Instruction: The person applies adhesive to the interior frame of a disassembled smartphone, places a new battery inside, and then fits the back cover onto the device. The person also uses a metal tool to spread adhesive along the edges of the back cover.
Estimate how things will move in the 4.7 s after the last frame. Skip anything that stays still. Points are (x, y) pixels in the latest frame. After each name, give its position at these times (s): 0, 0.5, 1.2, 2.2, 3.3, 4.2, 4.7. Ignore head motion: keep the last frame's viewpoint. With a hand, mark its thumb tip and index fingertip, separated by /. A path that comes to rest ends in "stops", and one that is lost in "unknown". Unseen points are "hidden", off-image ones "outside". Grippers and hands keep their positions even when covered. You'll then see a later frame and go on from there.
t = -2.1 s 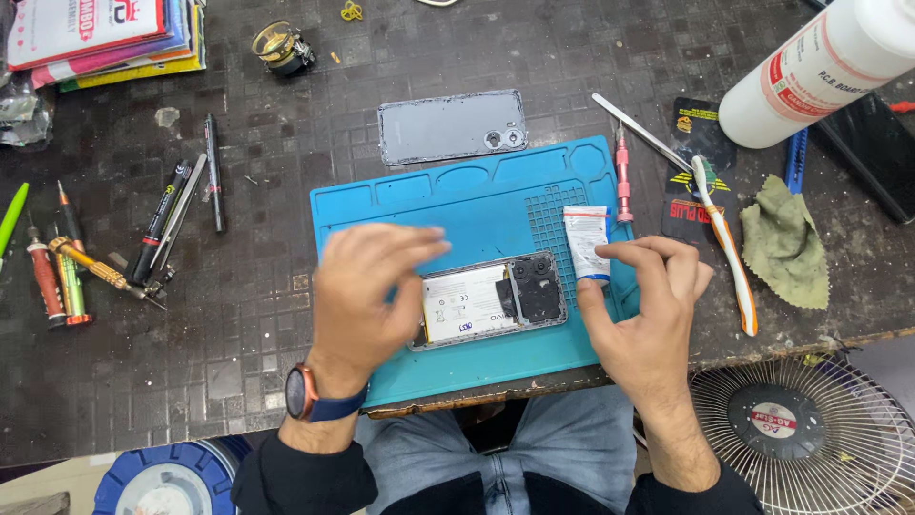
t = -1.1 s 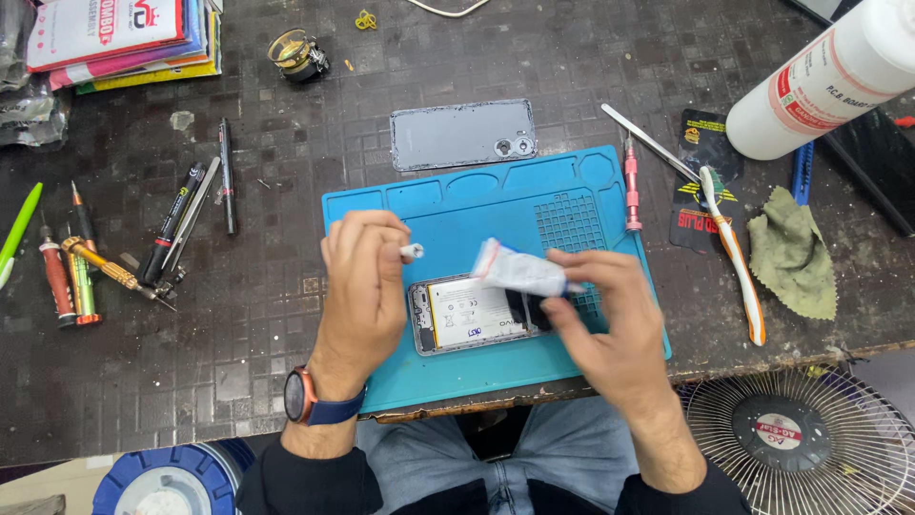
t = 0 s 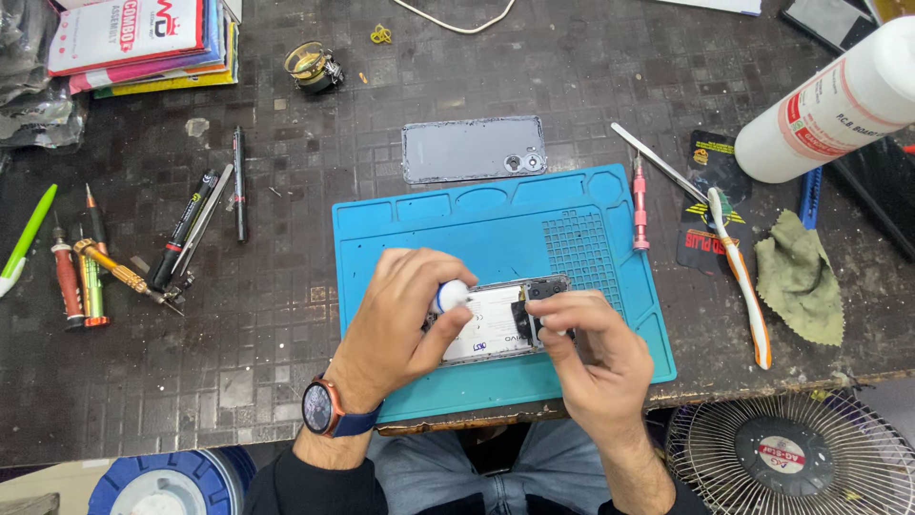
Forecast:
blue and white glue tube: (448, 298) (477, 322) (473, 322) (475, 324) hidden (477, 313) (645, 194)
small white glue cap: hidden (548, 312) (530, 323) (529, 324) (506, 319) (421, 286) (596, 256)
left hand: (473, 315)/(462, 288) (505, 331)/(489, 306) (503, 333)/(487, 306) (505, 338)/(488, 309) (495, 324)/(493, 299) (484, 343)/(432, 222) (458, 308)/(474, 280)
right hand: (542, 326)/(548, 316) (541, 317)/(544, 301) (525, 328)/(530, 312) (524, 330)/(528, 318) (495, 334)/(508, 318) (476, 344)/(512, 298) (657, 162)/(680, 154)

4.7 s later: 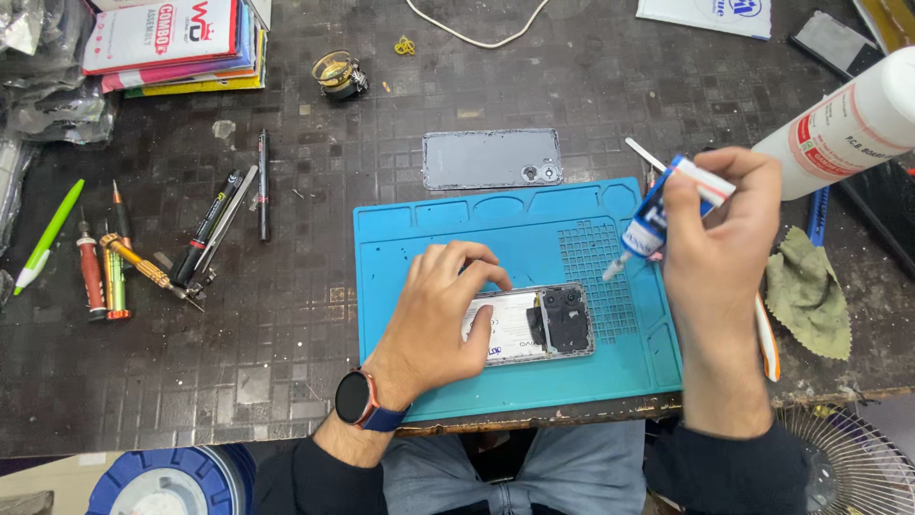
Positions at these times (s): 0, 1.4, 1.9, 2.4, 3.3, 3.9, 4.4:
blue and white glue tube: (662, 210) (675, 126) (658, 132) stops
small white glue cap: (613, 269) (714, 114) (710, 104) stops
gray phone back cover: (492, 159) (492, 159) (492, 159) (490, 157) (486, 156) (488, 147) (540, 317)
double-ring camera lens cover: (539, 173) (539, 173) (539, 173) (537, 170) (535, 168) (540, 163) (558, 258)
left hand: (480, 315)/(498, 288) (463, 329)/(475, 279) (461, 290)/(466, 251) (461, 186)/(422, 120) (466, 186)/(432, 130) (462, 176)/(429, 127) (482, 276)/(461, 262)
right hand: (678, 180)/(699, 174) (577, 161)/(583, 157) (540, 197)/(553, 121) (559, 179)/(553, 138) (588, 162)/(580, 140) (561, 169)/(567, 157) (566, 232)/(561, 218)

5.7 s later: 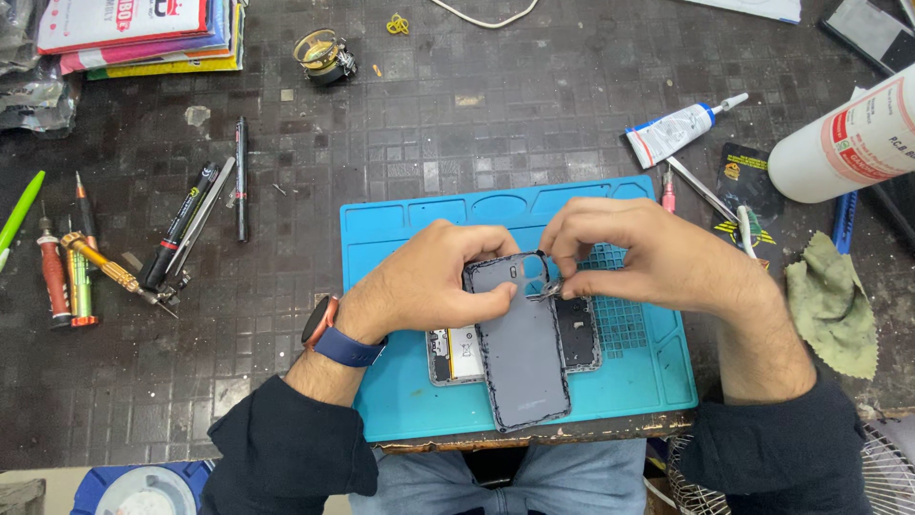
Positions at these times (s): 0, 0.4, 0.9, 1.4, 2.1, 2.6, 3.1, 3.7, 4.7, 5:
gray phone back cover: (519, 340) (517, 341) (517, 339) (495, 349) (500, 353) (502, 354) (502, 363) (504, 356) (519, 375) (526, 373)
double-ring camera lens cover: (545, 288) (548, 270) (557, 282) (563, 263) (539, 238) stops
left hand: (511, 294)/(512, 278) (509, 291)/(507, 274) (504, 290)/(507, 272) (495, 297)/(499, 285) (500, 298)/(486, 290) (501, 303)/(490, 289) (505, 311)/(503, 289) (511, 272)/(496, 291) (529, 301)/(512, 309) (533, 304)/(515, 308)
right hand: (567, 299)/(571, 276) (583, 280)/(573, 258) (578, 286)/(586, 273) (593, 256)/(586, 236) (532, 267)/(531, 252) (537, 268)/(533, 254) (536, 277)/(540, 264) (543, 269)/(555, 261) (558, 280)/(561, 286) (555, 288)/(558, 296)

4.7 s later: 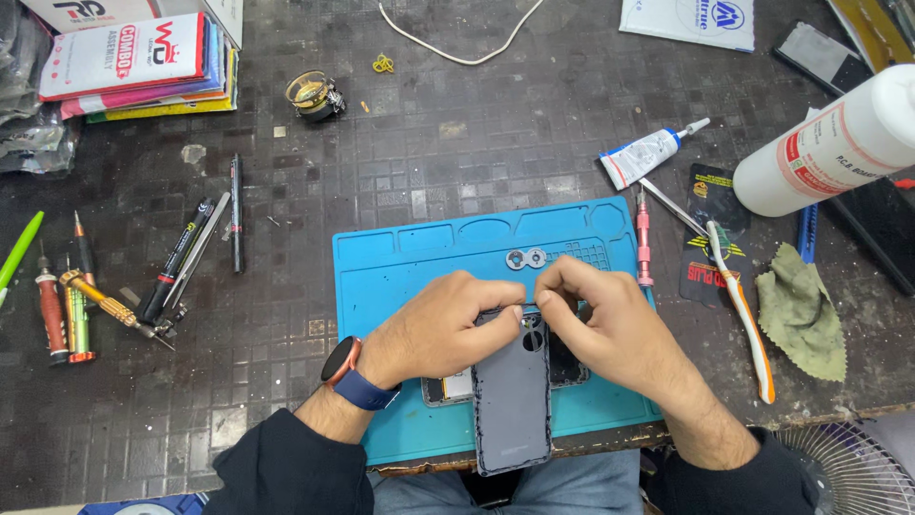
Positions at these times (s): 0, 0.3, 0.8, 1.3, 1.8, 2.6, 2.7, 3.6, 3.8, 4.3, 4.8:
right hand: (543, 297)/(546, 302) (541, 304)/(543, 311) (544, 301)/(546, 312) (541, 309)/(550, 315) (543, 313)/(554, 318) (537, 298)/(543, 309) (537, 299)/(543, 310) (544, 288)/(542, 298) (551, 277)/(545, 286) (537, 295)/(540, 293) (536, 306)/(542, 302)

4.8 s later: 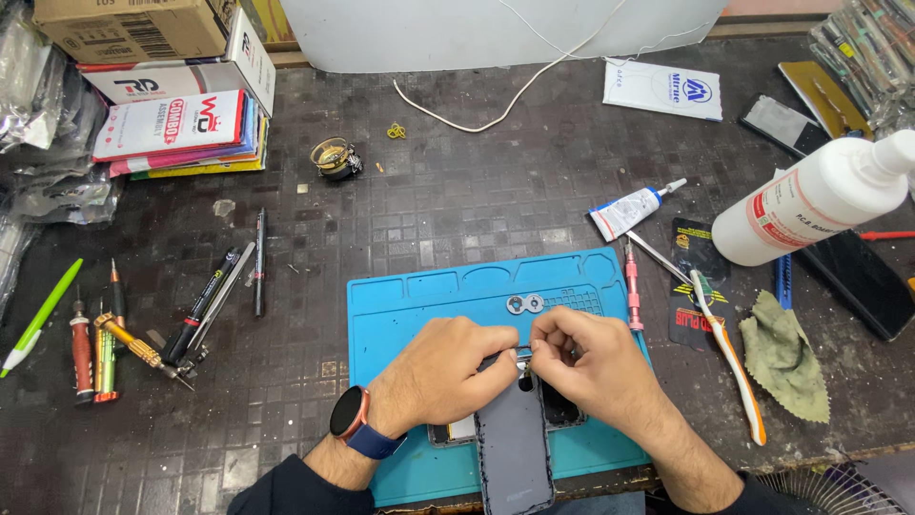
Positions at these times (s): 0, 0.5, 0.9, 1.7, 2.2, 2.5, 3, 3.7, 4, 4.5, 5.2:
gray phone back cover: (510, 433) (509, 434) (516, 428) (512, 422) (515, 429) (512, 434) (514, 432) (520, 424) (529, 400) (528, 402) (540, 387)
left hand: (511, 358)/(492, 367) (509, 356)/(491, 365) (508, 349)/(489, 365) (502, 345)/(492, 359) (510, 353)/(494, 362) (504, 353)/(488, 362) (506, 354)/(492, 366) (509, 342)/(493, 358) (502, 328)/(492, 343) (493, 329)/(496, 324) (502, 316)/(487, 316)
right hand: (536, 351)/(541, 347) (532, 349)/(539, 340) (531, 340)/(543, 334) (565, 346)/(563, 344) (530, 345)/(533, 332) (527, 349)/(531, 334) (532, 346)/(539, 336) (543, 338)/(549, 343) (563, 322)/(565, 329) (561, 322)/(565, 330) (566, 307)/(570, 316)

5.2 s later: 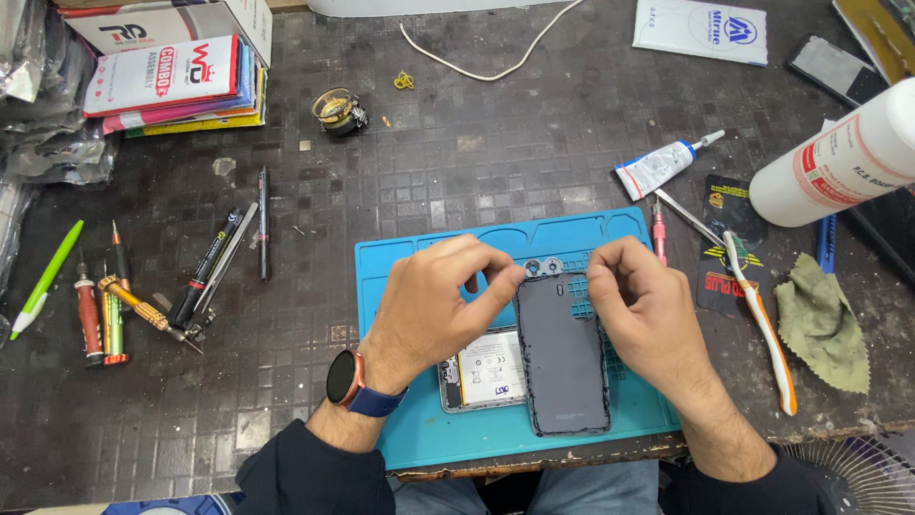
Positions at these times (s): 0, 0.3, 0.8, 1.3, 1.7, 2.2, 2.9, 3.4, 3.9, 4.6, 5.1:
gray phone back cover: (562, 353) (567, 340) (538, 342) (516, 327) (525, 328) (522, 329) (537, 328) (537, 331) (535, 334) (531, 348) (528, 342)
left hand: (523, 277)/(506, 278) (528, 297)/(507, 302) (512, 277)/(498, 283) (503, 258)/(497, 262) (505, 270)/(504, 262) (501, 271)/(502, 267) (466, 230)/(467, 260) (501, 307)/(481, 306) (493, 312)/(488, 311) (495, 320)/(490, 321) (490, 314)/(485, 314)
right hand: (591, 269)/(594, 279) (607, 261)/(607, 269) (591, 268)/(589, 279) (562, 310)/(562, 278) (564, 301)/(566, 286) (564, 302)/(567, 290) (574, 291)/(576, 286) (572, 290)/(573, 283) (569, 291)/(572, 285) (563, 302)/(574, 307) (562, 298)/(576, 303)

